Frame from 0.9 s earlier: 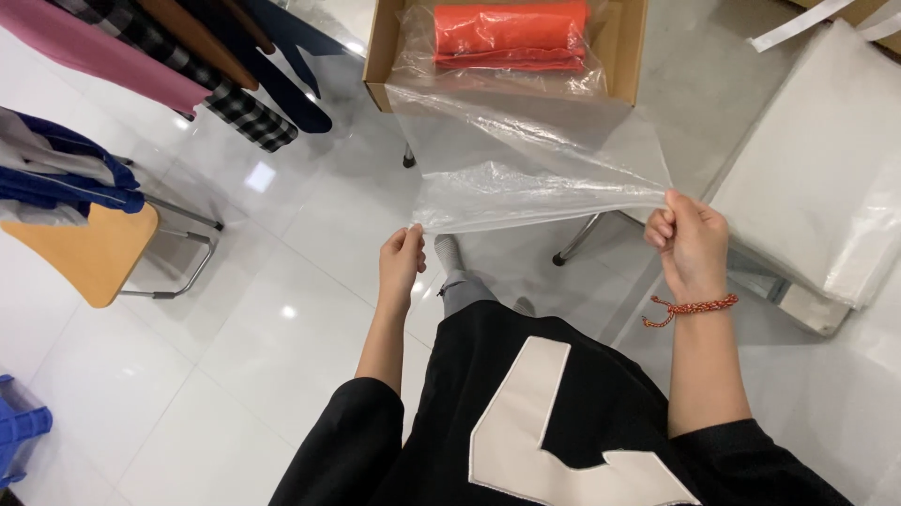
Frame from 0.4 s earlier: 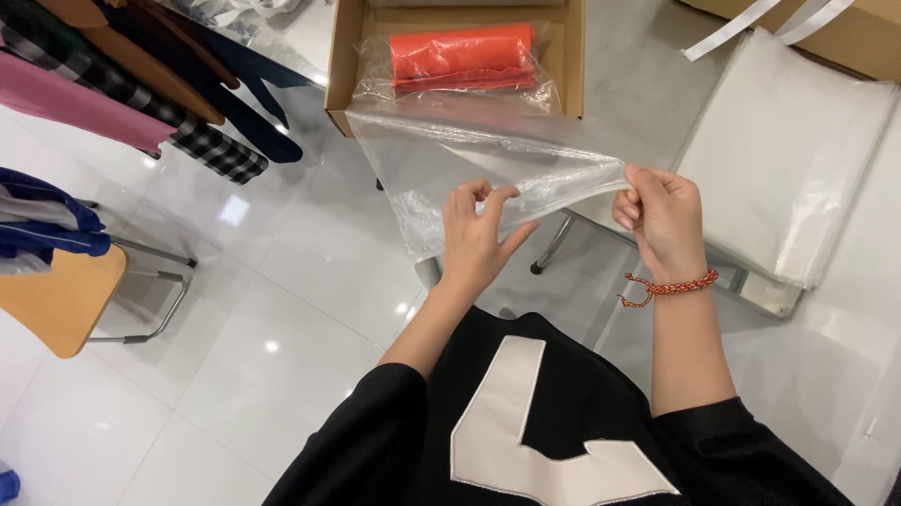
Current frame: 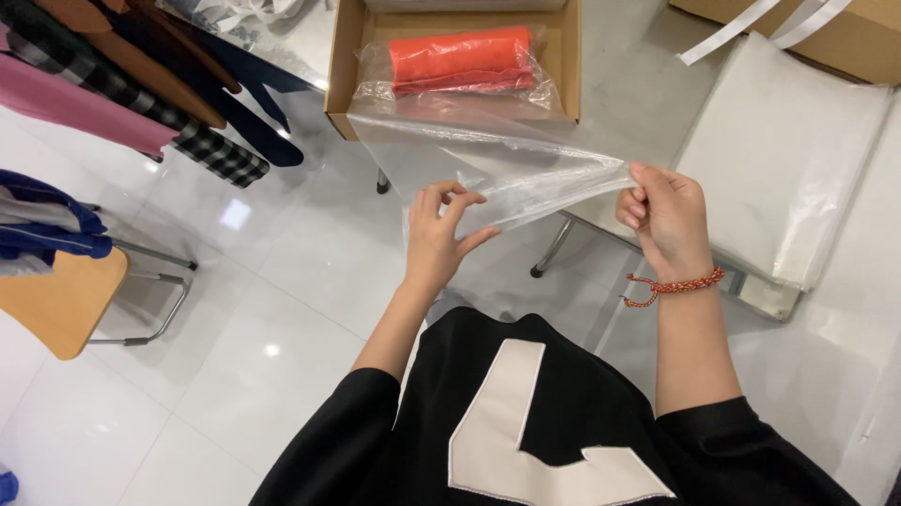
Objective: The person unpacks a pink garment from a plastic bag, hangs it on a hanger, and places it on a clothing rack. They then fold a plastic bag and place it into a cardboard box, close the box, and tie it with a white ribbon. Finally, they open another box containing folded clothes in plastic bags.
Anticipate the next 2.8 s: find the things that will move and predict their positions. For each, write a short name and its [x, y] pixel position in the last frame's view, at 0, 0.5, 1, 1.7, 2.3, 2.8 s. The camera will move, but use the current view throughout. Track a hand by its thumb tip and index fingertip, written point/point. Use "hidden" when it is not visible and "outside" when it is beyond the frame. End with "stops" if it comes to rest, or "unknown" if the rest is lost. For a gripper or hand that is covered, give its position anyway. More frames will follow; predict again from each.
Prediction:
clear plastic bag: [472, 149] [475, 146] [475, 81] [455, 106] [488, 129] [485, 61]
rolled orange garment: [460, 62] [460, 62] [460, 62] [460, 62] [464, 64] outside
left hand: [497, 227]/[480, 201] [384, 167]/[416, 166] [343, 104]/[406, 4] outside outside outside
right hand: [632, 166]/[640, 195] [629, 141]/[647, 146] [512, 130]/[520, 142] [445, 88]/[448, 62] [468, 73]/[458, 41] outside

